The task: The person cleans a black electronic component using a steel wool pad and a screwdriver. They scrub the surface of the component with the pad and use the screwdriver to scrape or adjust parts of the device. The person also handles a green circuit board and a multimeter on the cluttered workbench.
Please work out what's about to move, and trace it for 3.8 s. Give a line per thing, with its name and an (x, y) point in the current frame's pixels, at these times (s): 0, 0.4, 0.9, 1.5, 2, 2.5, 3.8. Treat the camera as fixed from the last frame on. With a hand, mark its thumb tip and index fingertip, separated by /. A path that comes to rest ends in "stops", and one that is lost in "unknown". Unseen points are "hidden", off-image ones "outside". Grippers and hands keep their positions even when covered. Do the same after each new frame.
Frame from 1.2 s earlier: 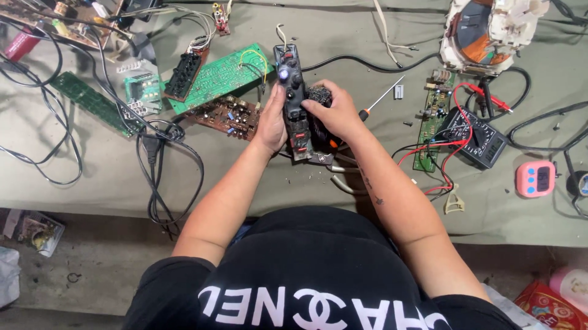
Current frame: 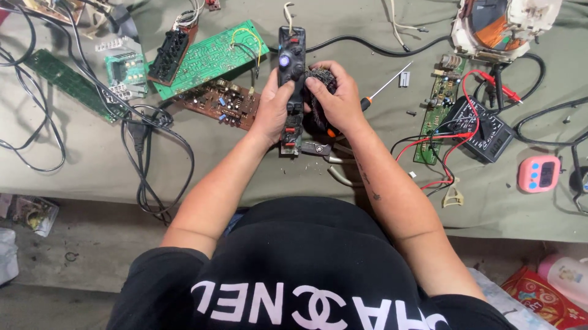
black electronic component with knobs: (291, 92) (296, 91) (297, 90) (293, 91) (290, 89) (288, 87) (310, 100)
dark steel wool pad: (320, 96) (323, 95) (334, 108) (331, 111) (357, 116) (343, 100) (365, 99)
left hand: (295, 81)/(296, 69) (309, 88)/(302, 73) (299, 82)/(301, 69) (309, 90)/(298, 69) (271, 71)/(297, 71) (268, 66)/(297, 66) (296, 86)/(317, 78)
right hand: (307, 79)/(311, 73) (314, 72)/(316, 64) (344, 116)/(357, 97) (356, 126)/(346, 102) (362, 112)/(382, 100) (358, 122)/(377, 97) (365, 135)/(381, 98)

